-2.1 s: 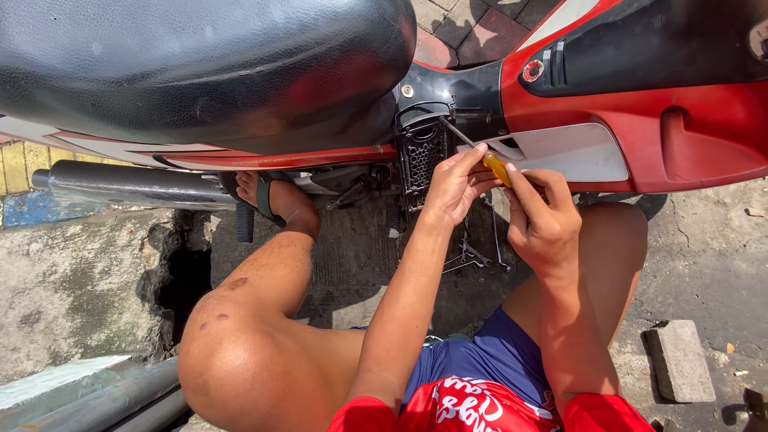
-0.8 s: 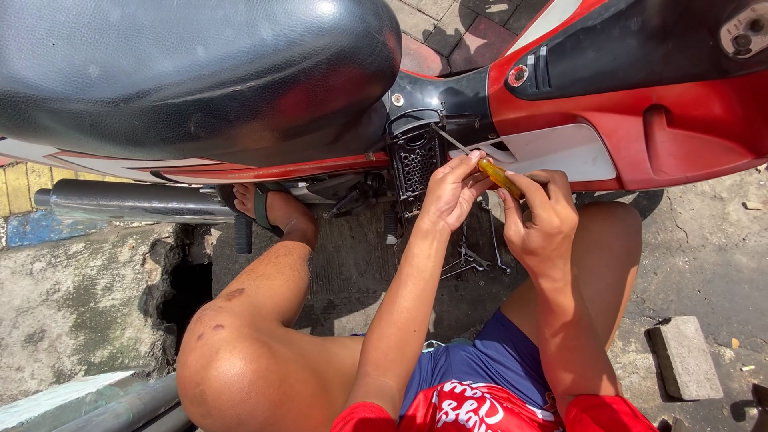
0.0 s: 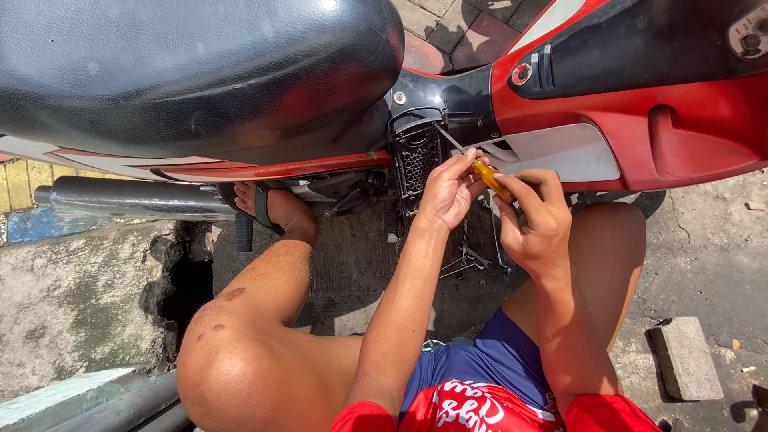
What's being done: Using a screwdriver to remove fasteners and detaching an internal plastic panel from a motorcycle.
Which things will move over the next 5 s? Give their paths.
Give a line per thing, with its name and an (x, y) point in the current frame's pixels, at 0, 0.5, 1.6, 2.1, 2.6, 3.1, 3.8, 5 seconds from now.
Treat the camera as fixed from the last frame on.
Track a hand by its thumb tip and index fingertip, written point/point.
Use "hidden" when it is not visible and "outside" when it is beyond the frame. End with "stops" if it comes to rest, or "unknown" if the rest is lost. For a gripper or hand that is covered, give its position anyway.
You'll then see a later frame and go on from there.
left hand: (473, 151)/(480, 151) (474, 151)/(482, 150) (474, 150)/(482, 147) (474, 151)/(483, 146) (470, 152)/(480, 147) (449, 144)/(461, 142) (432, 126)/(443, 128) (427, 127)/(438, 128)
right hand: (499, 189)/(499, 176) (505, 190)/(506, 185) (507, 190)/(501, 183) (505, 188)/(501, 180) (501, 189)/(498, 178) (508, 188)/(501, 171) (503, 188)/(498, 180) (496, 205)/(493, 195)

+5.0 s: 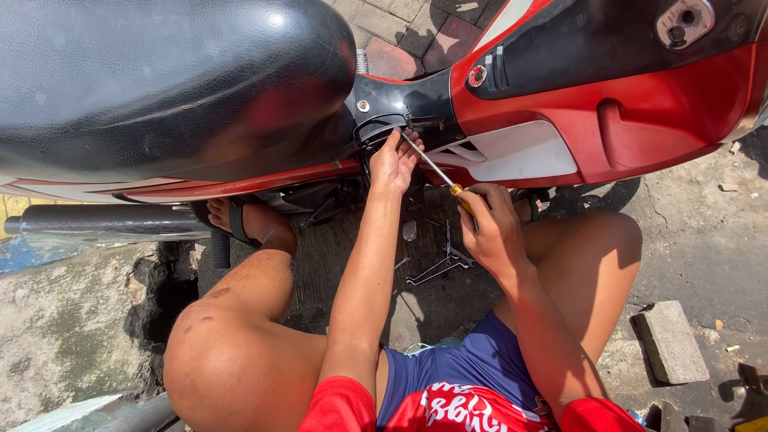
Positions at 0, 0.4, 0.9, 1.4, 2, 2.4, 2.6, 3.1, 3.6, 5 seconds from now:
yellow-handled screwdriver: (442, 175) (444, 174) (458, 166) (474, 158) (473, 159) (474, 160) (474, 160) (479, 155) (495, 165) (475, 176)
small metal screw: hidden hidden hidden hidden hidden (403, 139) (404, 138) (414, 144) (445, 205) hidden
left hand: (397, 130)/(408, 130) (398, 131)/(408, 129) (401, 129)/(411, 128) (400, 133)/(413, 132) (396, 133)/(410, 133) (396, 135)/(410, 135) (399, 135)/(413, 134) (413, 150)/(425, 142) (442, 207)/(454, 203) (427, 277)/(426, 276)
right hand: (462, 203)/(457, 193) (466, 200)/(461, 193) (483, 196)/(480, 191) (500, 190)/(497, 189) (497, 190)/(495, 189) (498, 189)/(495, 189) (499, 190)/(496, 189) (505, 189)/(504, 187) (519, 190)/(517, 191) (501, 201)/(499, 197)

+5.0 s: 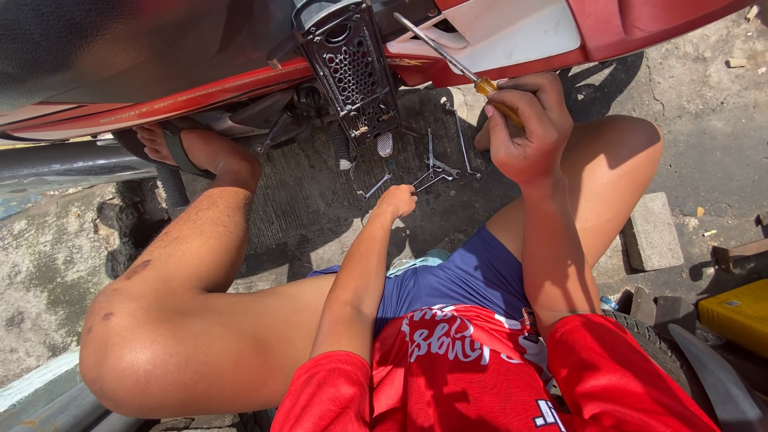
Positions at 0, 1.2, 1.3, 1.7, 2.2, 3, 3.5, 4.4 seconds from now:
yellow-handled screwdriver: (463, 70) (450, 77) (443, 100) (413, 157) (431, 139) (429, 142) stops
black perforated plastic panel with metal brackets: (352, 74) (363, 70) (361, 68) (366, 69) (356, 70) (358, 78) (371, 80) (351, 80)
left hand: (414, 197)/(413, 195) (358, 88)/(344, 87) (358, 87)/(351, 87) (357, 87)/(355, 95) (342, 78)/(340, 86) (342, 89)/(344, 102) (358, 89)/(349, 85) (356, 111)/(354, 115)
right hand: (496, 101)/(494, 96) (492, 107)/(493, 90) (478, 134)/(472, 117) (436, 180)/(427, 168) (447, 169)/(439, 154) (445, 171)/(440, 153) stops

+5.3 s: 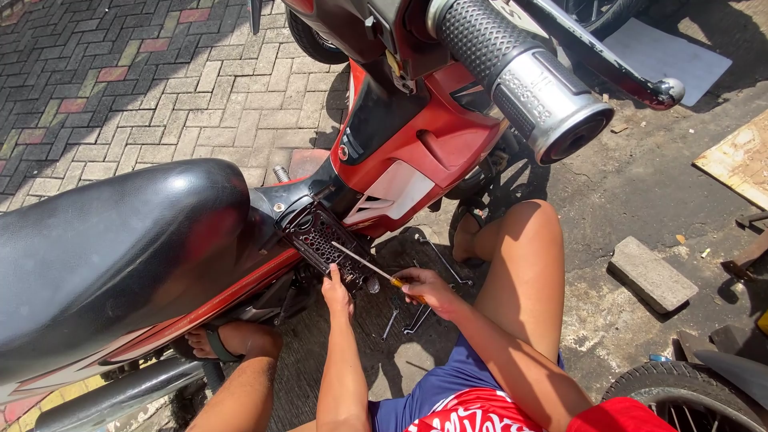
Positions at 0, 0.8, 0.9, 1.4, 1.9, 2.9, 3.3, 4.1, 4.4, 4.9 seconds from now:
yellow-handled screwdriver: (378, 271) (378, 273) (378, 272) (380, 274) (380, 272) (384, 270) (384, 269) (392, 261) (397, 258) (404, 251)
right hand: (403, 286)/(396, 274) (401, 288)/(395, 275) (401, 287)/(395, 275) (401, 287)/(395, 276) (402, 287)/(396, 276) (405, 285)/(397, 274) (404, 285)/(397, 273) (411, 276)/(406, 267) stops

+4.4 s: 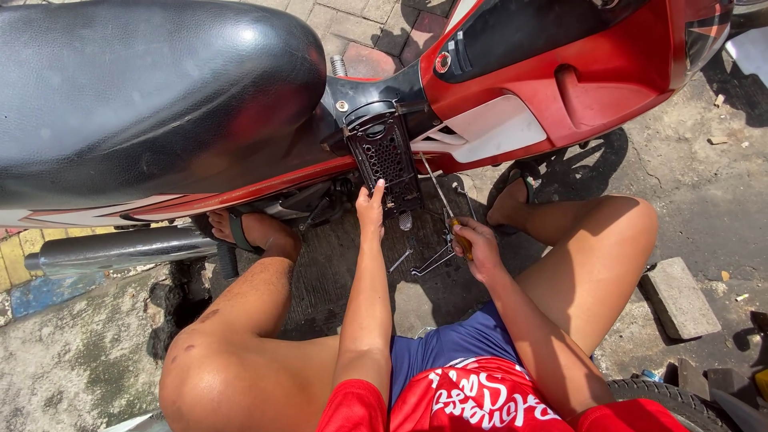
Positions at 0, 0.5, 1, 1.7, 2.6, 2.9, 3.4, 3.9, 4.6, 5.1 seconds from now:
yellow-handled screwdriver: (446, 206) (458, 202) (459, 202) (463, 200) (454, 203) (466, 197) (473, 199) (526, 226) (364, 9) (371, 73)
black perforated plastic panel with metal brackets: (384, 157) (381, 160) (376, 161) (381, 167) (364, 192) (391, 172) (381, 123) (386, 123) (387, 138) (402, 164)
left hand: (382, 182)/(379, 181) (366, 178)/(367, 177) (362, 177)/(365, 177) (365, 187)/(367, 187) (350, 193)/(356, 191) (369, 172)/(375, 168) (348, 148)/(362, 139) (350, 150)/(365, 144) (351, 159)/(347, 187) (384, 211)/(396, 178)
right hand: (457, 228)/(452, 220) (458, 227)/(453, 218) (458, 227)/(453, 218) (461, 226)/(456, 217) (449, 226)/(447, 220) (449, 224)/(453, 230) (452, 226)/(464, 238) (474, 194)/(469, 189) (401, 57)/(406, 10) (408, 115)/(412, 83)

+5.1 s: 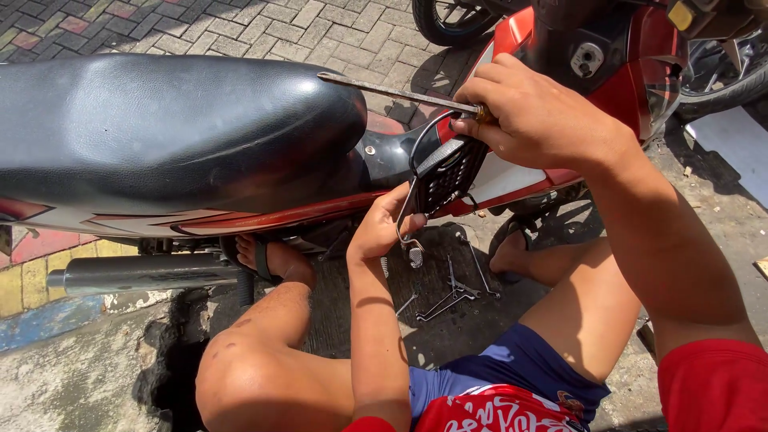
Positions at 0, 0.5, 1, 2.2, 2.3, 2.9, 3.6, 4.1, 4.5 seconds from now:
yellow-handled screwdriver: (432, 101) (389, 155) (380, 163) (388, 166) (389, 163) (381, 121) (546, 163) (518, 209) (490, 240)
black perforated plastic panel with metal brackets: (446, 174) (437, 211) (425, 216) (441, 223) (441, 223) (441, 207) (363, 198) stops
left hand: (427, 216)/(435, 191) (426, 211)/(455, 208) (402, 204)/(423, 208) (403, 199)/(429, 204) (397, 193)/(429, 188) (426, 223)/(456, 174) (350, 234)/(358, 188) (270, 242)/(309, 157) (268, 238)/(302, 153)
right hand: (458, 132)/(461, 109) (427, 180)/(433, 171) (413, 184)/(424, 177) (426, 180)/(438, 176) (426, 181)/(442, 175) (417, 146)/(436, 138) (508, 183)/(505, 183) (508, 237)/(507, 231) (508, 267)/(506, 249)

